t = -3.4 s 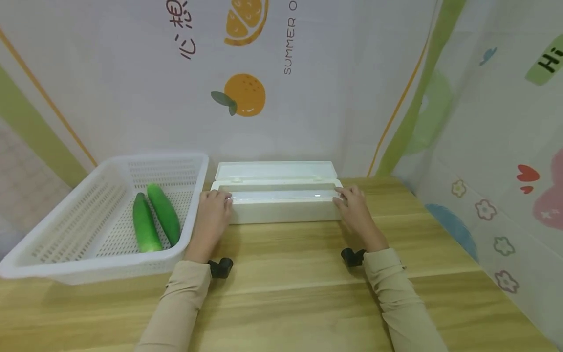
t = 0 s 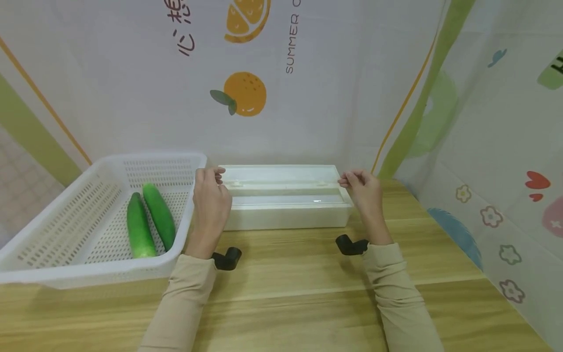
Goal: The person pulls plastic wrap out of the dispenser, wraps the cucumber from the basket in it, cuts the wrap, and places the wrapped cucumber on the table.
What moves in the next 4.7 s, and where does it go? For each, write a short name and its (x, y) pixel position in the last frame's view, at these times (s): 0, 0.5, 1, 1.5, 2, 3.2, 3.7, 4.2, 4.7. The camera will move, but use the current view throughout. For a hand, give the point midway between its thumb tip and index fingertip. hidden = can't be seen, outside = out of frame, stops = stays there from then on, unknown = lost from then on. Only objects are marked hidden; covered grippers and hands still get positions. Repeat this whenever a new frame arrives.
clear plastic wrap sheet: (283, 189) (282, 186) (282, 183) (282, 178) (283, 175) (287, 169) (288, 166) stops
left hand: (215, 177) (214, 171) (211, 162) (207, 150) (202, 142) (196, 129) (191, 125) (184, 123) (179, 125)
right hand: (342, 173) (348, 167) (353, 162) (358, 155) (366, 149) (379, 140) (385, 137) (392, 136) (400, 137)

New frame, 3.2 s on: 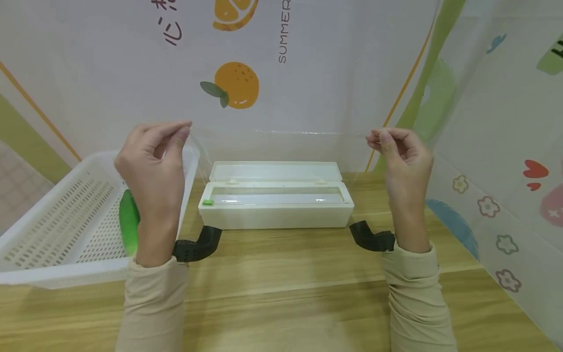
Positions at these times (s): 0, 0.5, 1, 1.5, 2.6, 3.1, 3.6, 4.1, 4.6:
clear plastic wrap sheet: (280, 163) (280, 160) (280, 158) (280, 159) (277, 218) (271, 262) (272, 281) stops
left hand: (183, 123) (176, 119) (169, 117) (162, 119) unknown
right hand: (375, 132) (381, 128) (388, 128) (397, 128) (396, 229) (353, 288) (340, 307) (333, 316) (332, 302)

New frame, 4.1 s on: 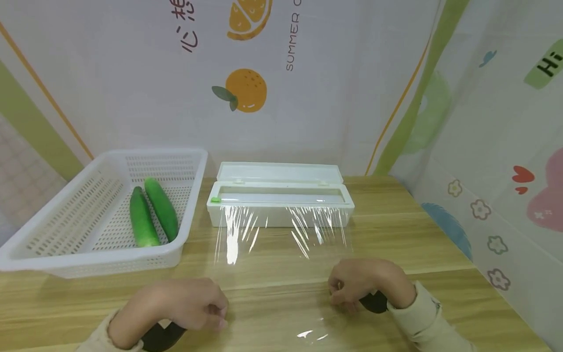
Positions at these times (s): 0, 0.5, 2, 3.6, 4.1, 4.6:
clear plastic wrap sheet: (280, 274) (278, 275) (279, 251) stops
green cucumber: (142, 219) (142, 219) (142, 219) (142, 219) (144, 208) (140, 202)
white plastic wrap dispenser: (281, 201) (281, 201) (275, 193) (275, 188) stops
left hand: (214, 331) (217, 315) (218, 209) unknown
right hand: (335, 306) (333, 293) (330, 203) (172, 260) stops

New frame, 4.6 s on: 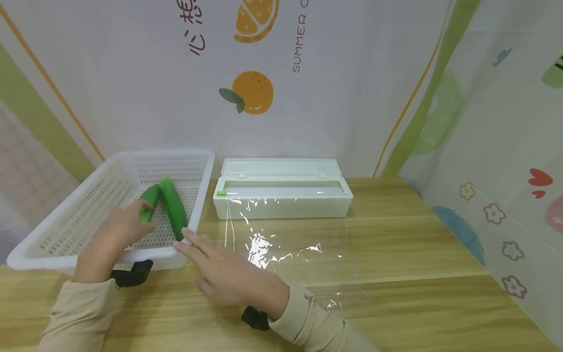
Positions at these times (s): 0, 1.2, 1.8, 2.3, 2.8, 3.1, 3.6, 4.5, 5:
green cucumber: (148, 203) (151, 204) (136, 176) (219, 188) (285, 238) (289, 256) (287, 268) (287, 276) (289, 275)
left hand: (144, 217) (142, 208) (115, 176) (154, 184) (233, 236) (241, 259) (240, 272) (241, 280) (251, 283)
right hand: (180, 260) (181, 259) (212, 225) (277, 195) (335, 246) (336, 261) (332, 273) (331, 294) (323, 313)

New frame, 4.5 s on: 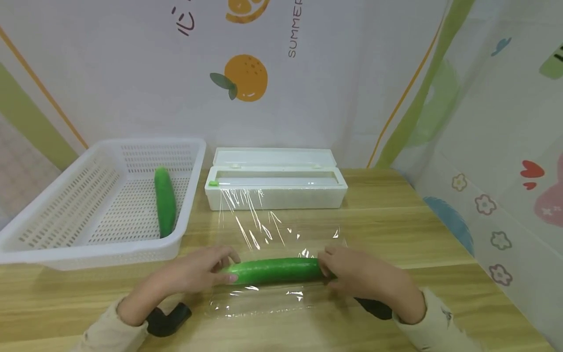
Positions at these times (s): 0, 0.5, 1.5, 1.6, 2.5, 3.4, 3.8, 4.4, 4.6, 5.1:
clear plastic wrap sheet: (277, 249) (278, 250) (278, 239) (278, 238) (280, 235) stops
left hand: (235, 273) (245, 276) (234, 272) (235, 269) (234, 256) (239, 257) (238, 262) (243, 268) stops
right hand: (326, 286) (318, 305) (312, 265) (310, 264) (331, 254) (327, 254) (326, 254) (327, 251) (326, 254) (323, 268)

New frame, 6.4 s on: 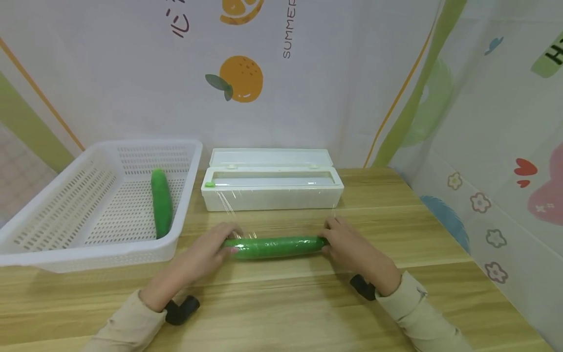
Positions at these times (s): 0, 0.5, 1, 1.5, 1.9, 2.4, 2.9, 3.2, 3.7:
clear plastic wrap sheet: (275, 225) (275, 220) (275, 218) (275, 216) (275, 215) (295, 210) (285, 212) stops
green cucumber: (275, 247) (275, 240) (275, 232) (275, 227) (275, 225) (302, 227) (284, 229) stops
left hand: (236, 244) (236, 237) (231, 228) (233, 225) (232, 227) (228, 218) (218, 208) stops
right hand: (317, 245) (317, 236) (313, 233) (312, 225) (311, 227) (241, 207) (206, 194) stops

